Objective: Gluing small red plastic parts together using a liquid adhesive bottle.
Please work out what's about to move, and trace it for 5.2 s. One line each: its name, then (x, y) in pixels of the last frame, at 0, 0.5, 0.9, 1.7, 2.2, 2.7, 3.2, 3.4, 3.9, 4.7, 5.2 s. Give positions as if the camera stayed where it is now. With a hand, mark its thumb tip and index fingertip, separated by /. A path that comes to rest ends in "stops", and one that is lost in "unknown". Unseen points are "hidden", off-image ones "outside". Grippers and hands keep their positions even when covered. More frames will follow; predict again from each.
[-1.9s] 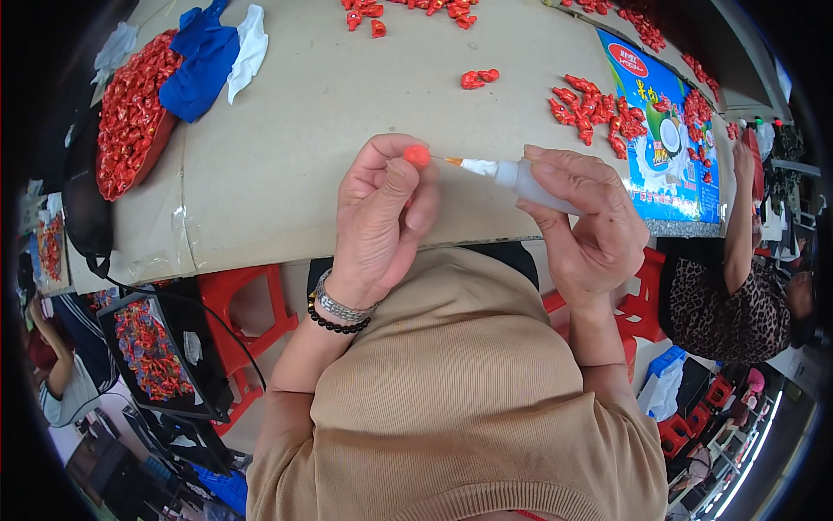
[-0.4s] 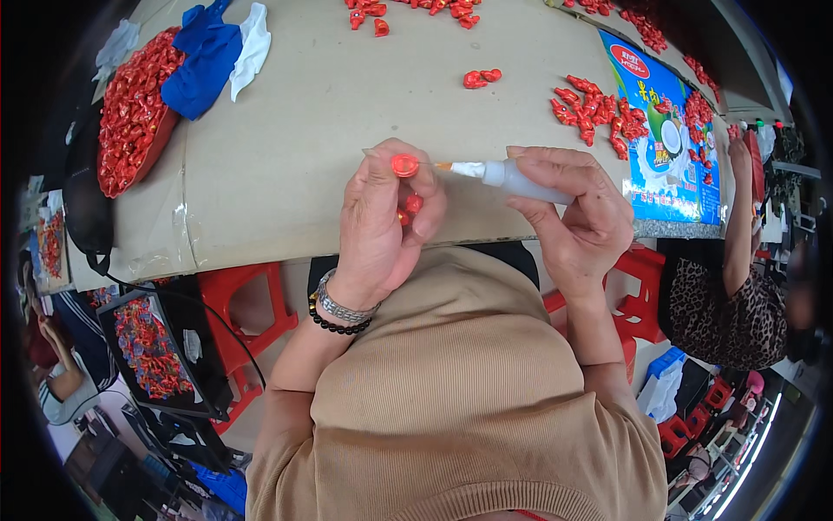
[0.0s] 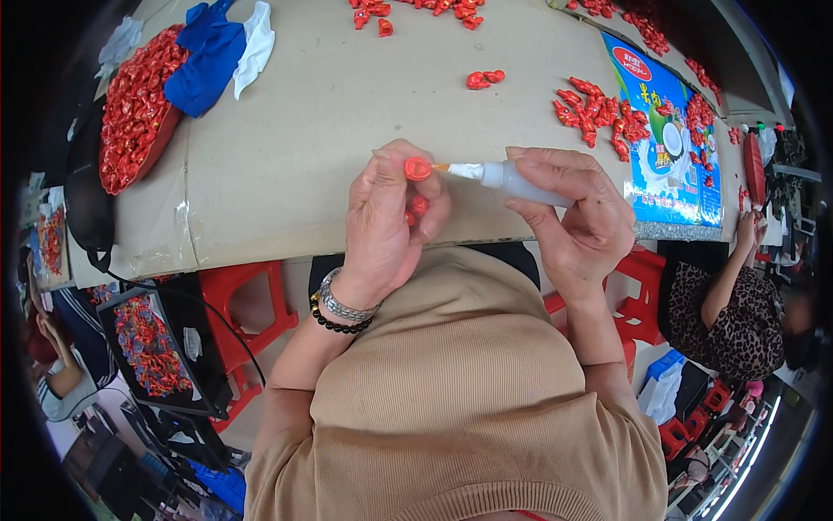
white glue bottle with orange nozzle: (517, 180) (517, 178) (516, 181) (513, 188) (575, 135) (518, 72) (565, 122) (548, 136) (529, 159) (528, 161) (513, 172)
red plastic tapered part: (416, 168) (419, 171) (417, 170) (410, 165) (409, 163) (410, 162) (421, 160) (425, 163) (431, 178) (436, 188) (439, 192)
red plastic rounded part: (495, 77) (495, 77) (495, 77) (495, 77) (495, 77) (495, 78) (516, 113) (492, 145) (464, 170) (463, 179) (451, 185)
left hand: (377, 143)/(425, 184) (382, 146)/(427, 186) (379, 143)/(425, 184) (372, 146)/(422, 170) (374, 144)/(421, 182) (368, 142)/(419, 175) (380, 143)/(433, 175) (386, 142)/(434, 176) (405, 155)/(428, 193) (413, 163)/(421, 202) (421, 165)/(426, 202)

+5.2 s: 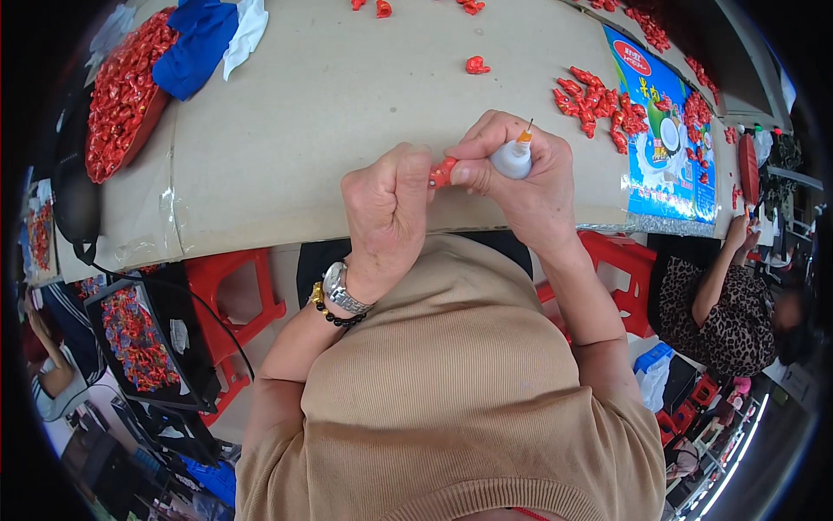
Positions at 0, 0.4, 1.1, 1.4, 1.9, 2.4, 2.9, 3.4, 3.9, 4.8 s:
white glue bottle with orange nozzle: (513, 158) (504, 163) (524, 178) (530, 186) (523, 196) (542, 175) (609, 133) (554, 145) (523, 158) (524, 158)
red plastic tapered part: (436, 176) (433, 179) (440, 153) (451, 161) (454, 168) (464, 158) (557, 118) stops
red plastic rounded part: (449, 169) (443, 171) (460, 157) (469, 164) (467, 173) (484, 156) (568, 126) stops
red plastic tapered part: hidden hidden hidden hidden hidden (411, 184) (399, 210) stops
left hand: (418, 148)/(422, 187) (416, 148)/(421, 188) (440, 157)/(439, 151) (446, 168)/(443, 151) (449, 174)/(446, 160) (452, 170)/(436, 132) (428, 143)/(442, 122) (396, 127)/(433, 139) (383, 129)/(427, 143) (389, 130)/(421, 138)
right hand: (447, 170)/(459, 161) (439, 175)/(469, 170) (456, 170)/(474, 148) (462, 177)/(481, 160) (459, 183)/(478, 171) (489, 163)/(499, 153) (576, 123)/(585, 112) (539, 157)/(558, 124) (520, 173)/(537, 144) (529, 172)/(540, 150)

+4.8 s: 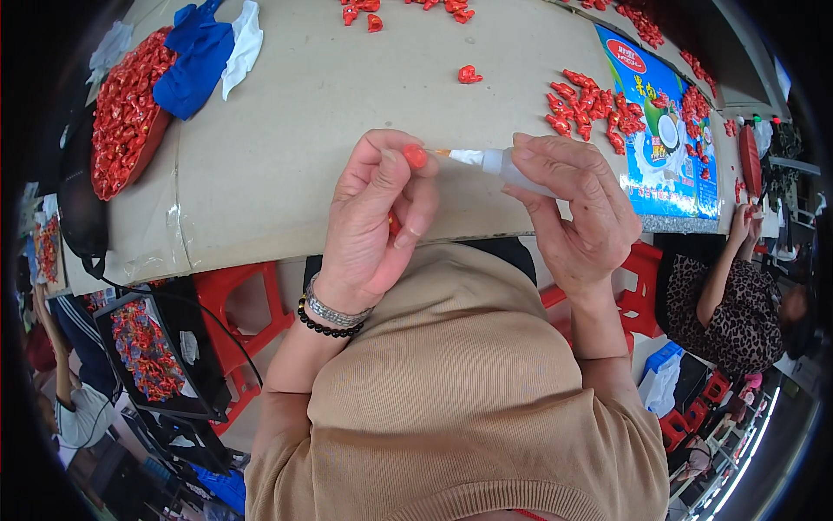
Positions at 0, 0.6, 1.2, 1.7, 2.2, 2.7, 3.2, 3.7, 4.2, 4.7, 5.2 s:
white glue bottle with orange nozzle: (515, 167) (517, 169) (522, 176) (520, 176) (523, 169) (516, 172) (513, 172) (501, 176) (507, 181) (501, 181) (552, 79)
red plastic tapered part: (415, 155) (414, 153) (407, 155) (406, 155) (407, 156) (401, 165) (398, 169) (405, 173) (394, 164) stops
left hand: (383, 146)/(414, 151) (398, 157)/(402, 143) (410, 169)/(389, 141) (407, 167)/(388, 138) (372, 144)/(412, 152) (357, 139)/(418, 168) (353, 139)/(412, 178) (359, 142)/(416, 180) (349, 138)/(407, 169) (346, 140)/(407, 166) (348, 139)/(404, 173)
right hand: (522, 179)/(531, 157) (531, 180)/(532, 157) (535, 186)/(540, 164) (531, 186)/(537, 164) (522, 185)/(533, 157) (503, 189)/(525, 160) (499, 189)/(521, 158) (508, 190)/(511, 162) (506, 195)/(517, 166) (498, 194)/(512, 166) (517, 89)/(527, 60)

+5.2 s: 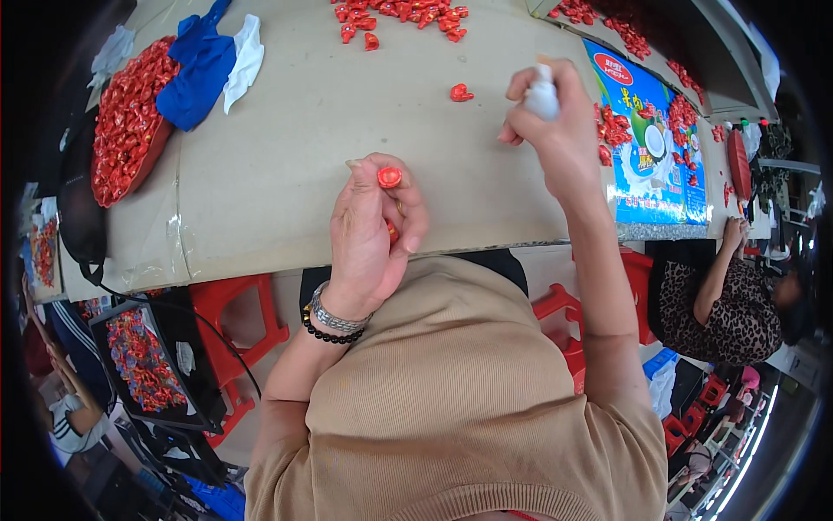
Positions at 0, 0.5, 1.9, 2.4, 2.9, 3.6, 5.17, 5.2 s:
white glue bottle with orange nozzle: (543, 96) (488, 94) (501, 203) (510, 198) (511, 201) (513, 195) (566, 156) (566, 155)
red plastic tapered part: (389, 177) (391, 175) (425, 175) (433, 184) (438, 190) (434, 179) (531, 136) (531, 134)
red plastic rounded part: (461, 92) (463, 98) (434, 172) (443, 184) (451, 188) (461, 178) (556, 139) (556, 136)
left hand: (350, 154)/(402, 187) (350, 157)/(402, 179) (405, 163)/(419, 183) (431, 189)/(427, 187) (439, 193)/(436, 200) (429, 182)/(428, 160) (455, 187)/(425, 139) (454, 188)/(425, 141)
right hand: (510, 106)/(519, 78) (467, 105)/(476, 89) (457, 180)/(460, 169) (453, 188)/(458, 174) (450, 192)/(469, 185) (450, 193)/(468, 165) (540, 149)/(550, 137) (544, 146)/(555, 135)

